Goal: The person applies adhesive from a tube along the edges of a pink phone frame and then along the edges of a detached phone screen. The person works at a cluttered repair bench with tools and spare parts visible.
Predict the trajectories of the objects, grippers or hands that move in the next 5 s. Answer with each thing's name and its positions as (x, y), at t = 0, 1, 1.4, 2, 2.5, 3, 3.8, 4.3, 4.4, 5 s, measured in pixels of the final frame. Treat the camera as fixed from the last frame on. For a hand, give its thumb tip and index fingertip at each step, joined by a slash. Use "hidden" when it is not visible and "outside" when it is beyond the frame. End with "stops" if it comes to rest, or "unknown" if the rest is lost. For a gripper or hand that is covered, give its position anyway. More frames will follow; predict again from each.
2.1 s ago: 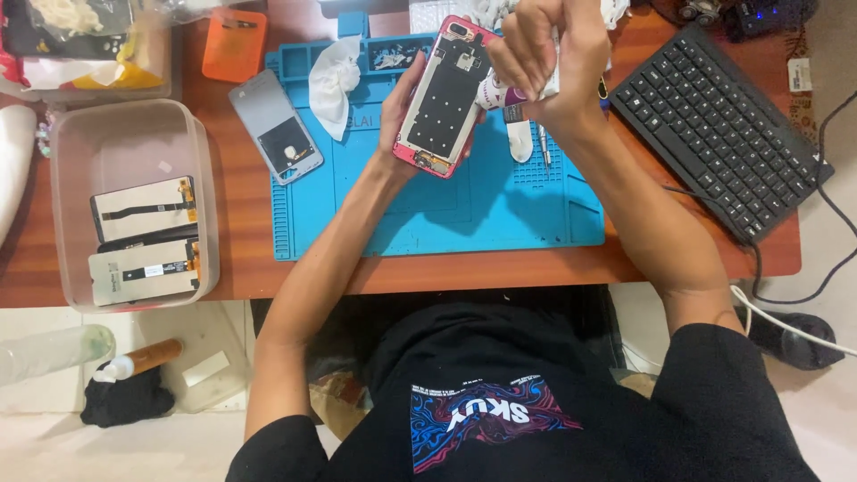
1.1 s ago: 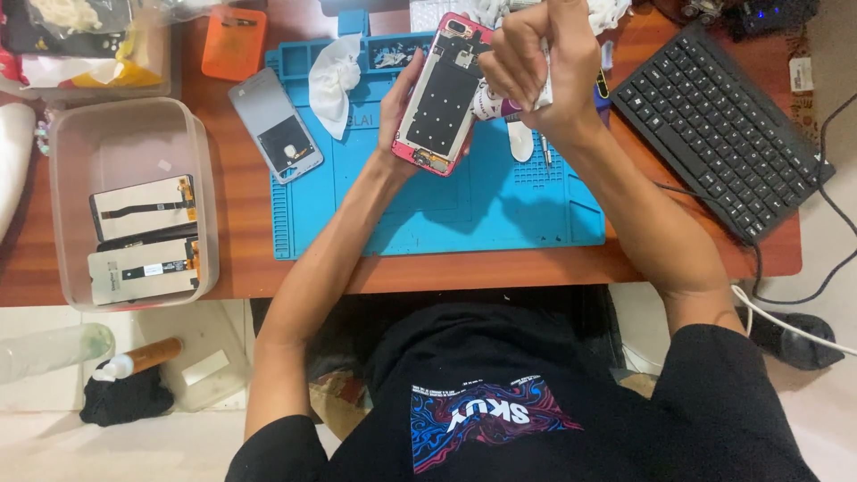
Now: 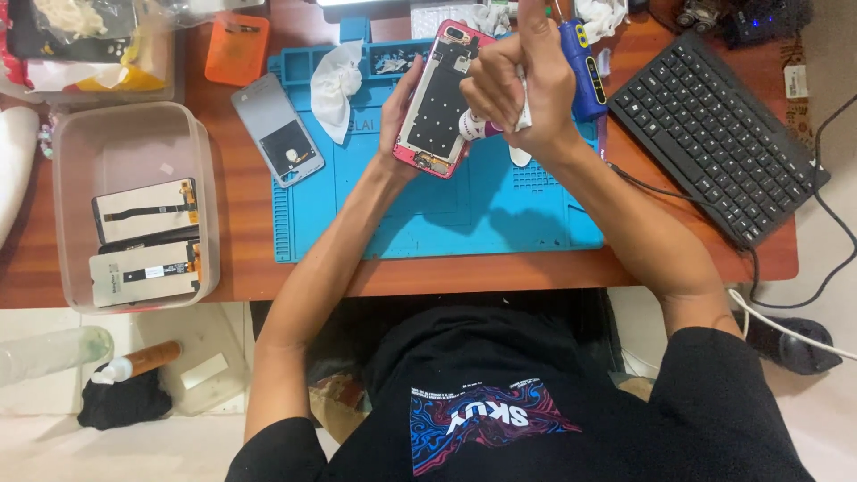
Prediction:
pink phone frame: (443, 99) (440, 98) (440, 98) (444, 98) (472, 125) (478, 131) (477, 133) (479, 136) stops
white and purple adhesive tube: (498, 122) (491, 134) (487, 139) (484, 144) (536, 66) (521, 84) (517, 93) (508, 103) (506, 103) (498, 113)
left hand: (422, 61)/(474, 71) (418, 59)/(466, 64) (419, 59)/(469, 64) (423, 59)/(472, 68) (456, 81)/(509, 103) (464, 86)/(512, 117) (466, 88)/(511, 119) stops
right hand: (528, 10)/(519, 110) (516, 21)/(515, 122) (507, 25)/(511, 131) (503, 31)/(507, 135) outside/(576, 46) outside/(549, 54) outside/(543, 67) outside/(538, 78) outside/(537, 77) (541, 2)/(526, 97)

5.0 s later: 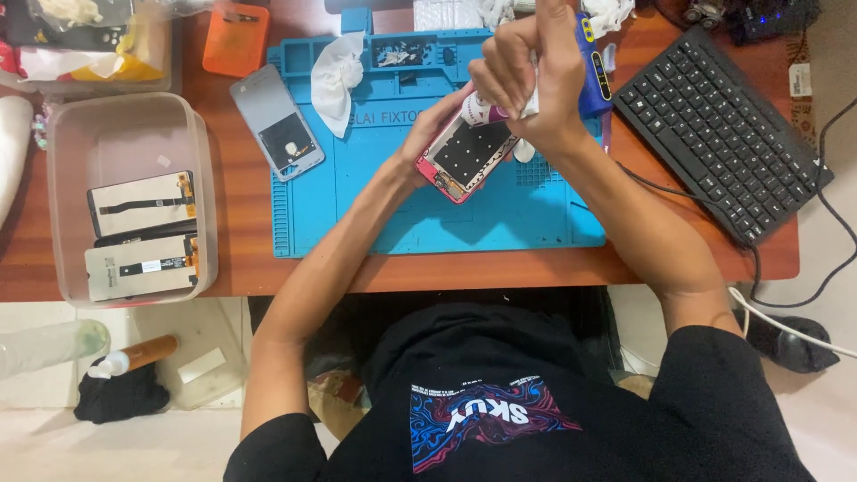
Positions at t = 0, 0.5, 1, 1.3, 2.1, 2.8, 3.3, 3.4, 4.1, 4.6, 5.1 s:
white and purple adhesive tube: (502, 108) (496, 113) (488, 121) (485, 125) (478, 129) (471, 142) (467, 145) (468, 146) (555, 43) (545, 48) (553, 46)
left hand: (468, 85)/(512, 120) (470, 88)/(508, 115) (467, 91)/(491, 115) (468, 92)/(496, 114) (466, 92)/(498, 122) (437, 120)/(471, 145) (464, 90)/(501, 119) (465, 89)/(502, 118) (468, 83)/(512, 108) stops
right hand: outside/(530, 92) outside/(523, 97) (520, 6)/(513, 105) (517, 8)/(509, 108) (508, 13)/(505, 117) (495, 28)/(494, 131) (489, 27)/(492, 131) (497, 19)/(494, 124) outside/(591, 25) outside/(571, 21) outside/(575, 27)

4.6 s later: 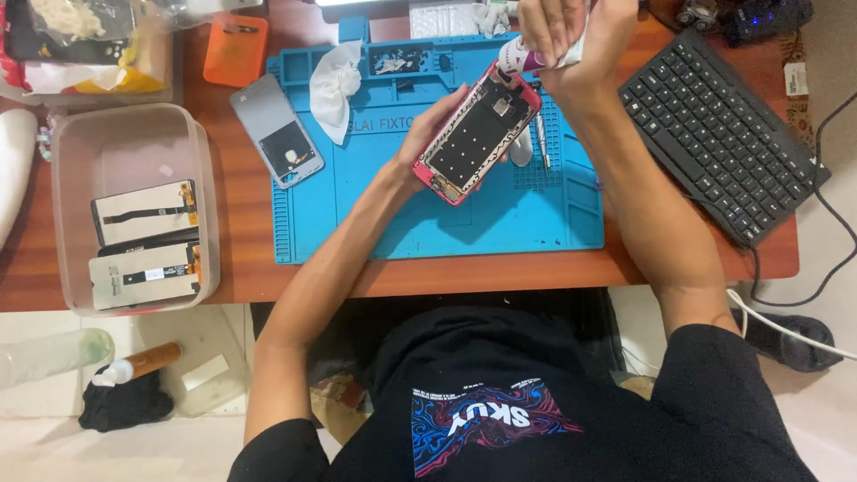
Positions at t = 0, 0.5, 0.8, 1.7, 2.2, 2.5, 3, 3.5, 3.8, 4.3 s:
pink phone frame: (477, 134) (474, 129) (474, 128) (468, 120) (466, 118) (463, 116) (458, 112) stops
white and purple adhesive tube: (540, 55) (547, 52) (547, 50) (552, 49) stops
left hand: (464, 91)/(509, 112) (462, 87)/(508, 115) (459, 84)/(509, 111) (449, 77)/(502, 102) (446, 75)/(497, 96) (443, 74)/(494, 96) (438, 70)/(493, 94) stops
right hand: outside/(565, 28) outside/(569, 33) outside/(576, 33) (542, 40)/(573, 39) (556, 10)/(565, 31) (549, 10)/(568, 27) (550, 31)/(571, 21) (552, 22)/(570, 25) (550, 28)/(574, 32) (551, 41)/(577, 32)

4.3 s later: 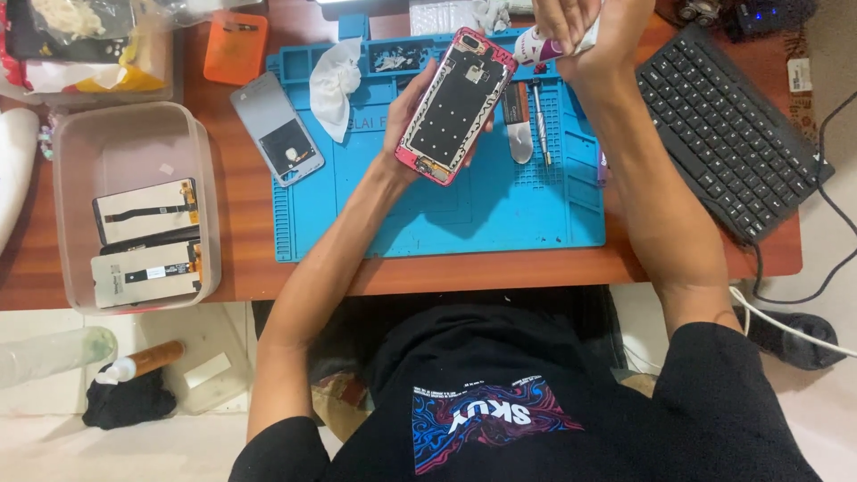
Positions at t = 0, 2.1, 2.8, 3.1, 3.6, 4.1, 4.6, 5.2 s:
pink phone frame: (455, 106) (452, 88) stops
white and purple adhesive tube: (556, 44) hidden (576, 18) (589, 14) (530, 66) (523, 74) stops
grey phone panel with black patch: (276, 129) (280, 130) (387, 100) (469, 129) (480, 157) stops
left hand: (432, 67)/(488, 86) (289, 94)/(221, 51) (380, 50)/(388, 18) (456, 74)/(475, 28) (460, 77)/(527, 100) (470, 84)/(528, 121) (467, 82)/(527, 111) (465, 81)/(527, 118)

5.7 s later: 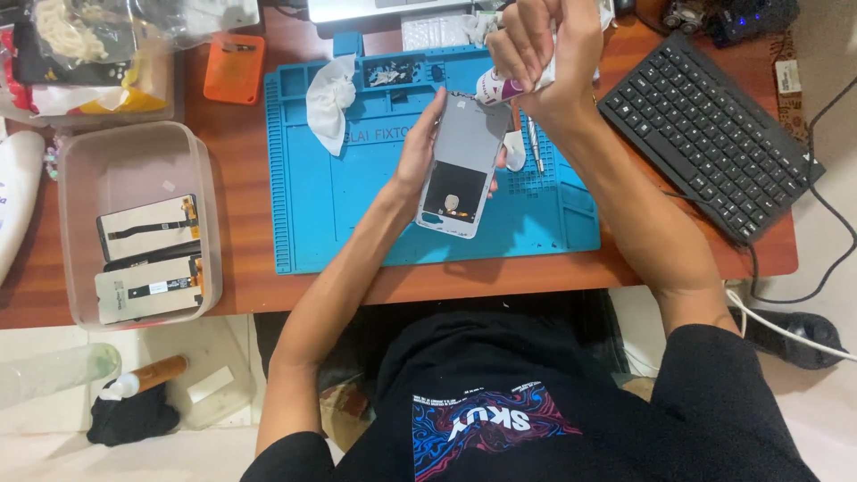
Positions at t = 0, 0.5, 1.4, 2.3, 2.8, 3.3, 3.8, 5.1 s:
white and purple adhesive tube: (518, 82) (522, 77) (525, 73) (521, 82) (515, 88) (508, 95) (502, 103) (491, 116)
grey phone panel with black patch: (462, 166) (457, 162) (447, 152) (448, 147) (447, 145) (446, 142) (441, 139) (433, 130)
left hand: (447, 88)/(510, 122) (439, 84)/(504, 122) (422, 75)/(493, 78) (413, 72)/(486, 65) (410, 71)/(482, 62) (405, 69)/(477, 84) (399, 67)/(467, 55) (382, 64)/(449, 46)
right hand: outside/(542, 53) outside/(551, 49) outside/(548, 49) outside/(537, 58) outside/(534, 67) (520, 8)/(523, 72) (526, 3)/(522, 84) (504, 7)/(508, 98)

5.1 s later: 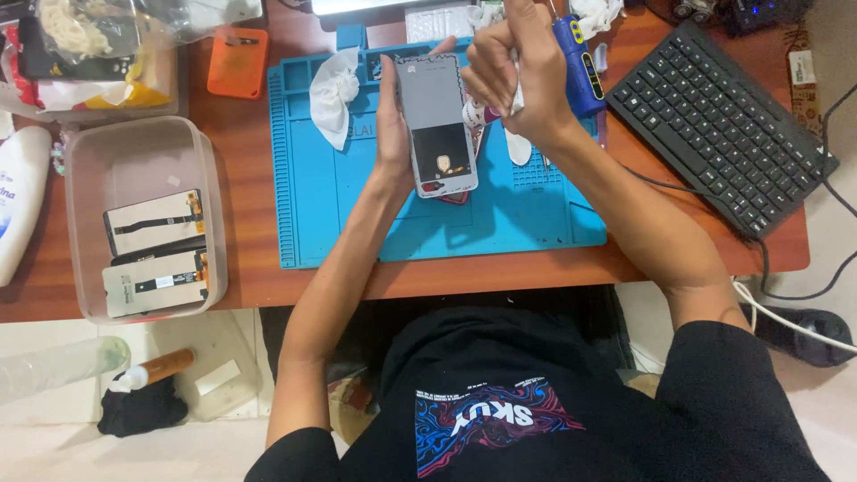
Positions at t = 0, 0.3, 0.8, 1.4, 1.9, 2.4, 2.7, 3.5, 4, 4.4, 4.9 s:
white and purple adhesive tube: (495, 110) (493, 113) (491, 117) (489, 121) (489, 120) (488, 120) (490, 122) (487, 130) (480, 140) (476, 144) (469, 150)
grey phone panel with black patch: (437, 125) (434, 123) (429, 119) (422, 117) (415, 114) (409, 110) (406, 109) (402, 112) (404, 111) stops
left hand: (385, 57)/(453, 38) (379, 59)/(446, 37) (370, 59)/(434, 33) (359, 62)/(420, 33) (350, 67)/(409, 35) (342, 69)/(406, 51) (337, 71)/(398, 47) (329, 75)/(396, 61) (337, 77)/(398, 60) (340, 76)/(399, 52) (342, 76)/(398, 44)
right hand: outside/(513, 91) (507, 0)/(511, 93) (505, 6)/(508, 98) (501, 8)/(506, 103) (502, 11)/(507, 103) (500, 11)/(505, 104) (501, 13)/(508, 106) (487, 17)/(504, 114) (477, 21)/(495, 123) (474, 28)/(492, 129) (466, 34)/(485, 135)

